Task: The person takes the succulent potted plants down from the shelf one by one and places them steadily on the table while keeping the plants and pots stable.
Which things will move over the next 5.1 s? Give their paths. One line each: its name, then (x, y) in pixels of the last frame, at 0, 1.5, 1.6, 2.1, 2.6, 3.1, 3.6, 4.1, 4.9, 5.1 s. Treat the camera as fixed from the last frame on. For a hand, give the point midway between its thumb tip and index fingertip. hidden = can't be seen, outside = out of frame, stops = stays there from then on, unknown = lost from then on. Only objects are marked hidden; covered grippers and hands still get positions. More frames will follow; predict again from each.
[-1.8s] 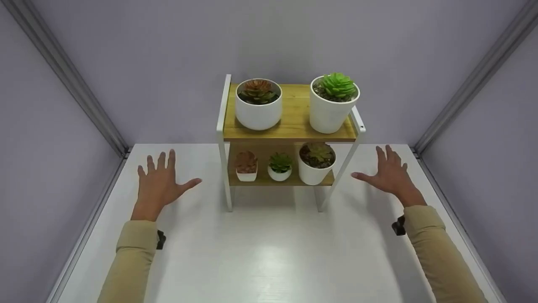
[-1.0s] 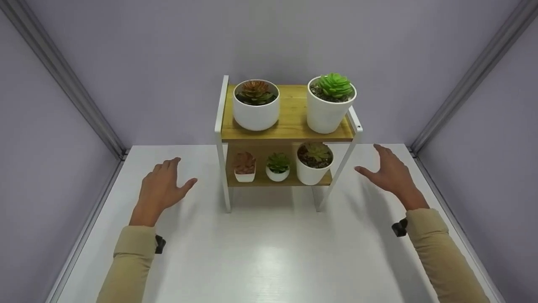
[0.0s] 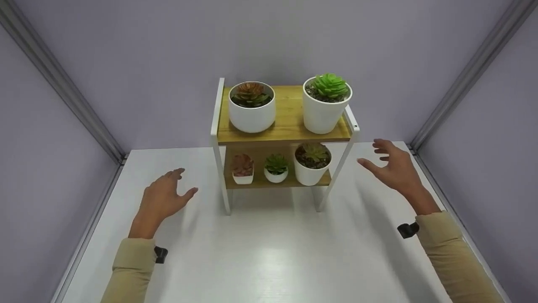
left hand: (191, 179) (207, 173) (208, 172) (215, 169) (219, 166) stops
right hand: (365, 150) (369, 139) (368, 139) (365, 137) (360, 131) (353, 120) (342, 113) (337, 104) (330, 99) (332, 97)

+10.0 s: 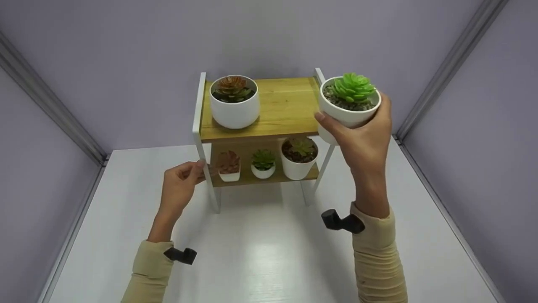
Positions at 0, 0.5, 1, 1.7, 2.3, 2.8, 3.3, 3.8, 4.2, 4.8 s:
bright green succulent in tall white pot: (348, 109) (349, 122) (346, 134) (356, 145) (367, 152) (372, 160) (375, 163) (373, 161) (369, 160) (360, 162)
right hand: (340, 102) (340, 115) (338, 129) (347, 140) (358, 147) (364, 154) (367, 158) (366, 158) (363, 157) (356, 158)

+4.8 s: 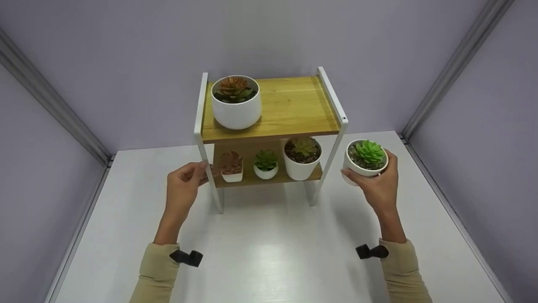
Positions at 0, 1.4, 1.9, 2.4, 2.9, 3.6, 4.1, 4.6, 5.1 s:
bright green succulent in tall white pot: (364, 162) (351, 161) (347, 163) (345, 164) (341, 164) stops
right hand: (360, 158) (349, 158) (345, 160) (344, 163) (340, 163) (341, 164) (341, 166) (344, 166) (349, 165)

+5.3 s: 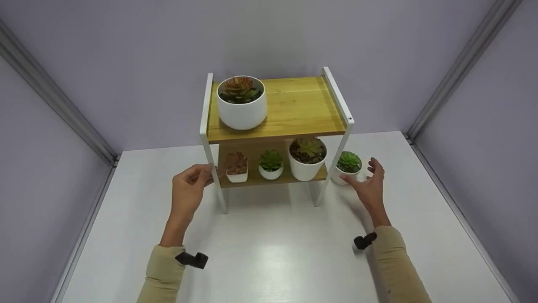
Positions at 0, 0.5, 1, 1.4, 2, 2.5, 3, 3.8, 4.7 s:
left hand: (215, 166) (215, 167) (215, 166) (215, 167) (214, 166) (211, 159) (199, 153) (193, 146) (215, 128)
right hand: (357, 164) (358, 164) (358, 164) (354, 161) (350, 156) (348, 151) (341, 149) stops

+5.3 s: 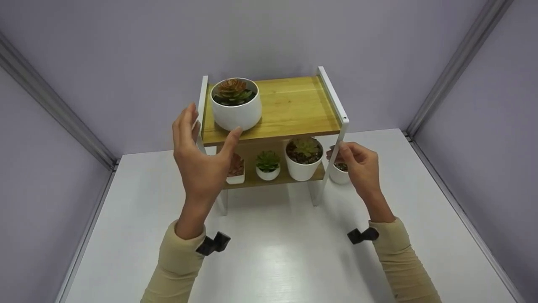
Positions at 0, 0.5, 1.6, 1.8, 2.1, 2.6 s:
left hand: (217, 115) (226, 106) (231, 100) (232, 98) (230, 97) (235, 98)

